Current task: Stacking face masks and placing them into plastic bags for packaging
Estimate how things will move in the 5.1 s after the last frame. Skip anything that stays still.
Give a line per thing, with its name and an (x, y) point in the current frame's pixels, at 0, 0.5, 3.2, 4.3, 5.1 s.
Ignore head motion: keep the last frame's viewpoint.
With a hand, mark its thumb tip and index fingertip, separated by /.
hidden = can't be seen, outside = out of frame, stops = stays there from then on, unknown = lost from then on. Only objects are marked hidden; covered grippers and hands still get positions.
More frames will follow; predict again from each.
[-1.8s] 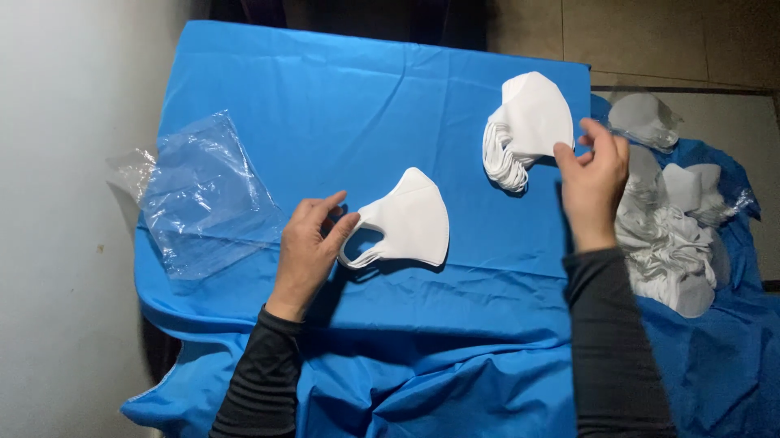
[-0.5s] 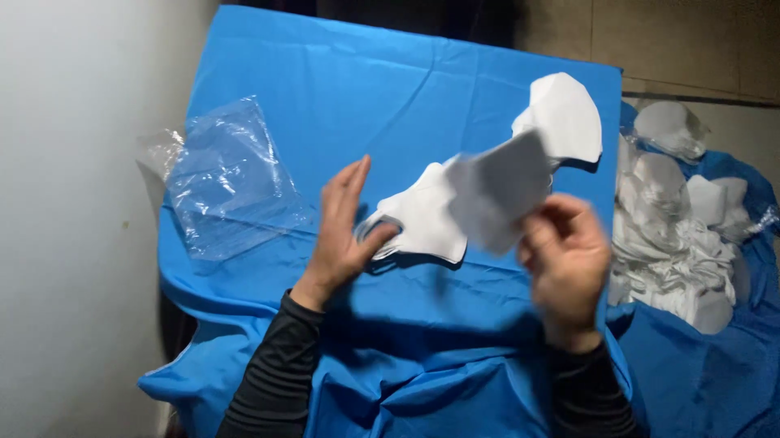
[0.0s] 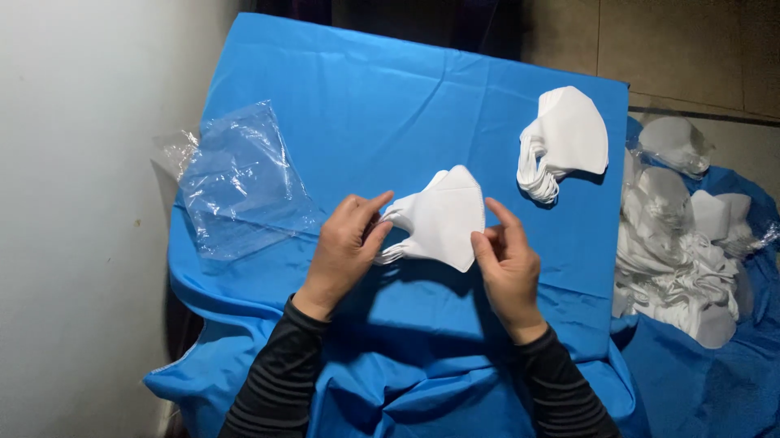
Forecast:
white folded face mask: (574, 131) (574, 131) (574, 131) (574, 122) (509, 205)
left hand: (389, 222)/(391, 190) (384, 235)/(386, 207) (385, 230)/(386, 201) (386, 231)/(387, 201) (401, 230)/(390, 173)
right hand: (479, 235)/(493, 203) (465, 234)/(459, 215) (664, 218)/(680, 194) (566, 154)/(610, 122) (536, 232)/(544, 209)

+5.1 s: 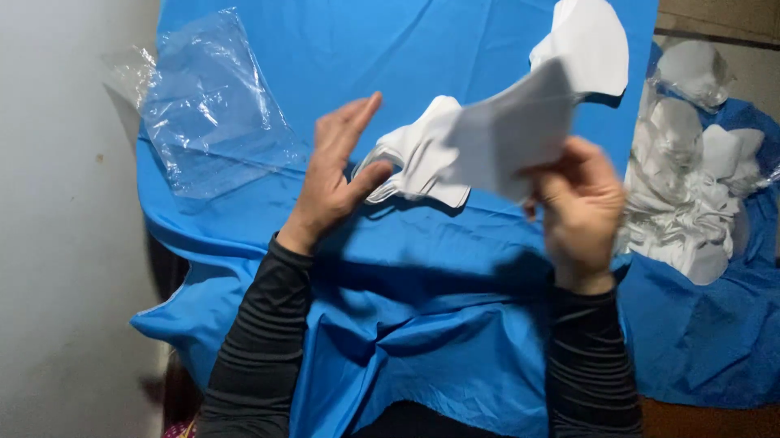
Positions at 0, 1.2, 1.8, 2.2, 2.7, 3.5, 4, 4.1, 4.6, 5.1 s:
white folded face mask: (512, 136) (440, 156) (440, 156) (440, 156) (440, 156) hidden hidden hidden hidden hidden
white folded face mask: (592, 46) (592, 46) (594, 45) (594, 46) (597, 43) (463, 148) (439, 151) stops
left hand: (391, 165)/(377, 98) (378, 175)/(376, 137) (381, 175)/(376, 136) (382, 174)/(378, 133) (380, 175)/(377, 134) (409, 194)/(390, 105) (381, 159)/(385, 127) (381, 164)/(383, 133) (376, 175)/(377, 143) (381, 174)/(375, 140)
right hand: (539, 166)/(550, 141) (531, 135)/(539, 107) (583, 80)/(639, 42) (586, 78)/(639, 39) (588, 79)/(640, 35) (492, 178)/(506, 142) (473, 171)/(489, 135) (472, 171)/(484, 136) (466, 171)/(462, 146) (470, 167)/(467, 140)

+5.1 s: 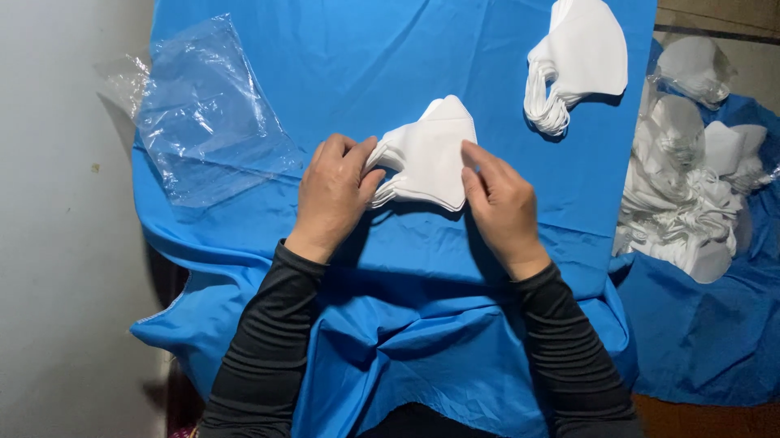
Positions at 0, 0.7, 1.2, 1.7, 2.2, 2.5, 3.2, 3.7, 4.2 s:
white folded face mask: (591, 47) (591, 47) (591, 40) (483, 141) (435, 155) stops
left hand: (380, 176)/(372, 142) (381, 175)/(372, 138) (381, 177)/(369, 136) (405, 190)/(385, 108) (380, 168)/(380, 138) (373, 176)/(374, 143) (383, 175)/(369, 137) (385, 161)/(362, 123) (383, 162)/(363, 123)
right hand: (469, 167)/(465, 141) (596, 77)/(634, 39) (584, 76)/(633, 35) (521, 172)/(531, 149) (471, 171)/(477, 136) (466, 171)/(462, 143) (492, 157)/(497, 124) (617, 71)/(660, 33) (588, 80)/(636, 37)

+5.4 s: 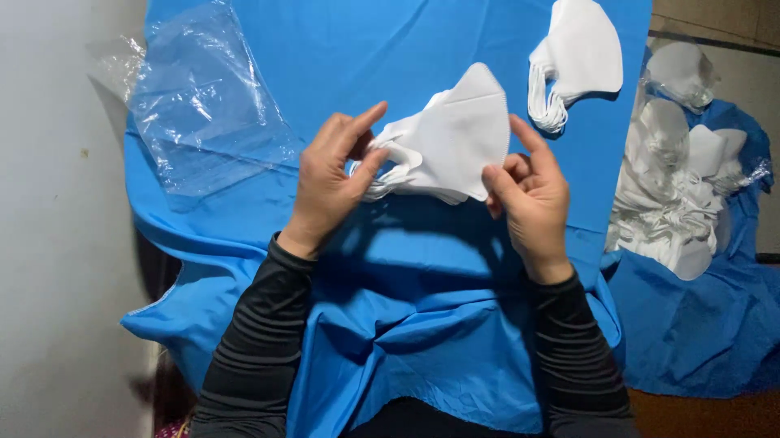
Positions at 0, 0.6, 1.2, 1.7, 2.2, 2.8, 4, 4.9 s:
white folded face mask: (463, 136) (437, 149) (437, 150) (441, 151) (441, 151) (441, 151) hidden hidden
white folded face mask: (587, 47) (587, 47) (587, 47) (587, 47) (589, 43) (590, 45) (436, 148) (440, 149)
left hand: (389, 152)/(382, 103) (375, 171)/(375, 133) (374, 167)/(375, 137) (385, 163)/(371, 124) (384, 165)/(371, 125) (384, 164)/(370, 124) (376, 166)/(376, 126) (376, 169)/(370, 134)
right hand: (489, 168)/(514, 122) (465, 173)/(474, 139) (473, 171)/(474, 141) (600, 79)/(644, 39) (583, 83)/(623, 41) (618, 62)/(624, 55) (466, 169)/(473, 139) (478, 161)/(477, 137)

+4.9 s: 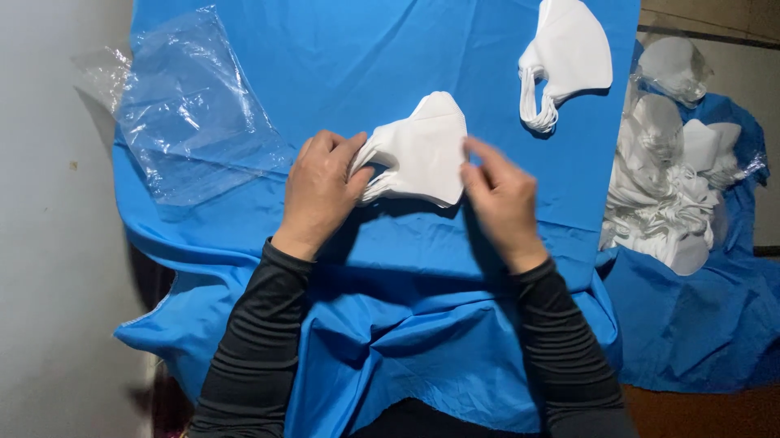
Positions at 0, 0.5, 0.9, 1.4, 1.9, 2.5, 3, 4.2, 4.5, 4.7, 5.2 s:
white folded face mask: (576, 45) (576, 45) (577, 41) (590, 48) (448, 145) (431, 147) stops
white folded face mask: hidden hidden hidden hidden (577, 45) (577, 45) (577, 45) (576, 39) (574, 40) (570, 42) (514, 110)
left hand: (369, 171)/(362, 137) (375, 159)/(358, 123) (376, 159)/(357, 123) (378, 157)/(357, 119) (383, 156)/(375, 106) (368, 164)/(369, 127) (375, 167)/(355, 125) (371, 156)/(352, 115) (371, 156)/(352, 115) (372, 154)/(354, 114) (399, 185)/(371, 97)
right hand: (470, 161)/(468, 137) (579, 72)/(635, 18) (573, 71)/(612, 35) (622, 57)/(620, 47) (471, 169)/(499, 122) (464, 164)/(475, 133) (488, 153)/(488, 130) (570, 78)/(622, 19) (571, 77)/(613, 28) (593, 63)/(605, 46) (558, 127)/(562, 122)

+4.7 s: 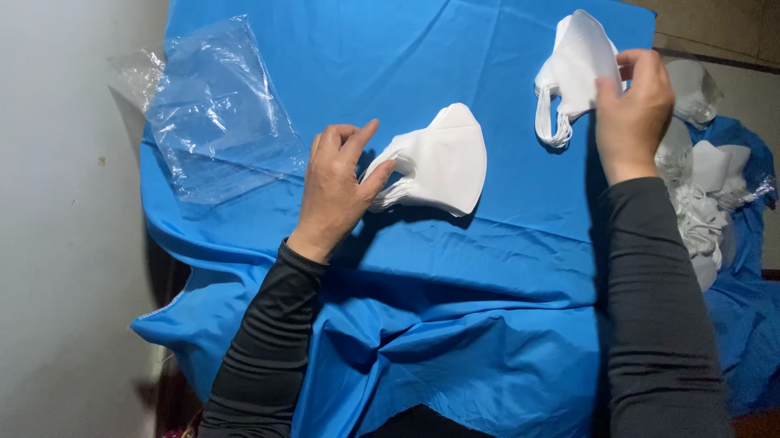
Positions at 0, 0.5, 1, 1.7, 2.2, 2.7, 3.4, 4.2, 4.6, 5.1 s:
white folded face mask: (586, 61) (534, 124) (452, 153) (444, 158) (447, 159) (447, 159) (447, 159) hidden hidden hidden
white folded face mask: hidden (590, 62) (590, 62) (590, 62) (590, 62) (588, 65) (611, 61) (450, 148) (444, 152) (445, 155)
left hand: (390, 162)/(374, 122) (418, 193)/(394, 106) (392, 159)/(396, 125) (380, 177)/(385, 147) (387, 174)/(377, 135) (389, 173)/(376, 134) (397, 169)/(379, 126) (384, 157)/(391, 125) (382, 173)/(384, 134) (383, 176)/(382, 137)
right hand: (607, 81)/(621, 65) (576, 142)/(579, 137) (486, 166)/(502, 132) (470, 167)/(461, 152) (585, 97)/(605, 64) (587, 95)/(630, 50) (637, 75)/(643, 71) (479, 172)/(500, 132) (473, 174)/(480, 145) (497, 158)/(500, 135)

